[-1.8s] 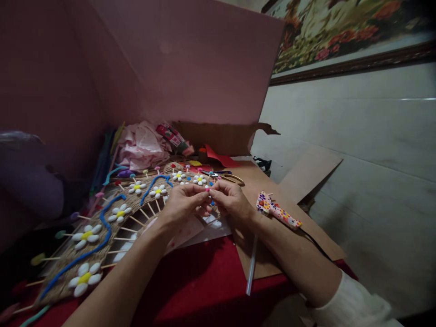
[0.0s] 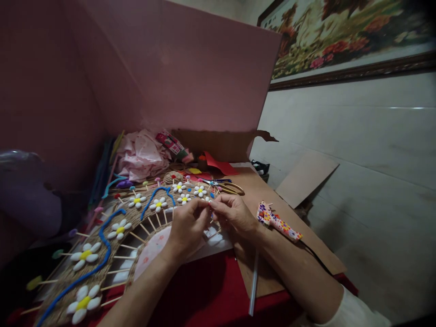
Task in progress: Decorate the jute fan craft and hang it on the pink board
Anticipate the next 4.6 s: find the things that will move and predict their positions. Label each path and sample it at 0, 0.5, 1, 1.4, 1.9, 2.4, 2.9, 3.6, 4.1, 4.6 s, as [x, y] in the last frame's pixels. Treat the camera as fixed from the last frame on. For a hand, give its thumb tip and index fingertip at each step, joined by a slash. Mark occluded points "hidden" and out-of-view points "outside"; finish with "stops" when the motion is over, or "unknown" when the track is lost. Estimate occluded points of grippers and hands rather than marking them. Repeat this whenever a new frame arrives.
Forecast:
left hand: [213, 208]/[212, 209] [211, 207]/[211, 208] [213, 205]/[212, 205] [214, 201]/[212, 204] [215, 203]/[212, 206] [215, 202]/[212, 207] [211, 201]/[209, 212] [213, 207]/[209, 214] [213, 208]/[209, 219] [214, 208]/[209, 220]
right hand: [212, 201]/[215, 212] [211, 201]/[214, 209] [213, 200]/[215, 206] [214, 200]/[216, 208] [212, 204]/[214, 210] [212, 207]/[214, 216] [210, 205]/[208, 204] [210, 206]/[209, 208] stops

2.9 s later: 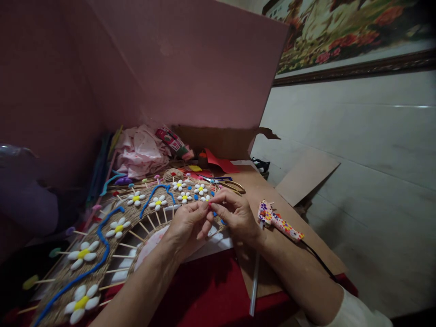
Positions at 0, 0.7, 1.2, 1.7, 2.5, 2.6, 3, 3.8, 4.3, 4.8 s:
left hand: [213, 201]/[211, 213] [215, 208]/[211, 215] [215, 209]/[211, 221] [217, 210]/[211, 221] [214, 203]/[214, 208] [214, 203]/[215, 206] [214, 204]/[214, 208] [216, 205]/[216, 209] stops

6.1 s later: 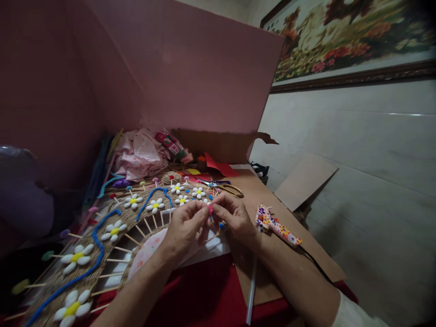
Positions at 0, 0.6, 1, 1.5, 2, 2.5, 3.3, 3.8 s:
left hand: [217, 207]/[210, 218] [216, 212]/[208, 222] [211, 204]/[209, 211] [212, 207]/[210, 211] [214, 207]/[207, 210] [215, 205]/[209, 212] [215, 209]/[214, 209] [212, 211]/[212, 211]
right hand: [213, 207]/[213, 209] [214, 210]/[217, 211] [214, 202]/[211, 203] [211, 206]/[211, 206] [210, 206]/[210, 207] [211, 205]/[211, 204] [229, 191]/[223, 190] [275, 232]/[270, 224]

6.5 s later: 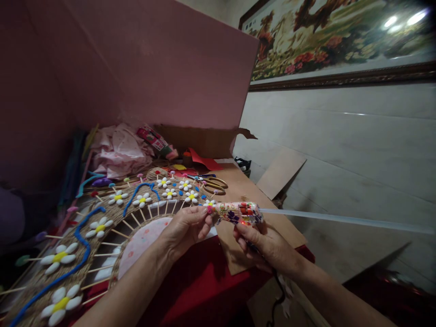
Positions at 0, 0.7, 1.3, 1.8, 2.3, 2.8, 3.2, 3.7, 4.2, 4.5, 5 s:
floral hot glue gun: [242, 214] [242, 214] [241, 214] [241, 214] [245, 211] [255, 192] [252, 199] [258, 207] stops
left hand: [212, 211]/[212, 215] [212, 212]/[211, 215] [211, 211]/[212, 213] [210, 211]/[211, 214] [210, 211]/[210, 216] [209, 209]/[210, 211] [206, 208]/[206, 208] [208, 212]/[209, 213] [207, 212]/[202, 220] [205, 211]/[202, 220] [211, 211]/[210, 218]
right hand: [237, 223]/[237, 241] [236, 223]/[237, 241] [235, 223]/[237, 240] [236, 223]/[237, 240] [238, 221]/[233, 236] [255, 199]/[252, 195] [255, 204]/[251, 192] [221, 215]/[217, 208] [206, 216]/[205, 208] [205, 214]/[203, 210] [211, 211]/[209, 211]

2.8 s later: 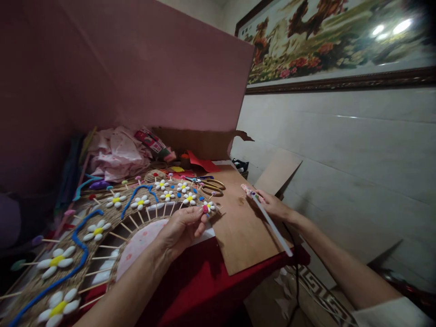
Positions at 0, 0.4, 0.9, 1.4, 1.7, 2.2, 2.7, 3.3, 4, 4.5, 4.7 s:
small pink pipe-cleaner coil: [205, 209] [202, 207] [203, 211] [203, 212] [203, 212] [208, 211] [230, 201] [228, 204] stops
left hand: [207, 211]/[207, 213] [204, 209]/[203, 210] [205, 213]/[206, 214] [204, 213]/[200, 221] [202, 213]/[200, 221] [208, 213]/[208, 219] [205, 223]/[206, 228] [198, 221]/[202, 222] stops
right hand: [252, 200]/[249, 196] [252, 205]/[247, 193] [219, 216]/[214, 209] [203, 217]/[202, 210] [202, 215]/[201, 211] [208, 212]/[206, 212] [229, 203]/[229, 204] [228, 204]/[228, 205] stops

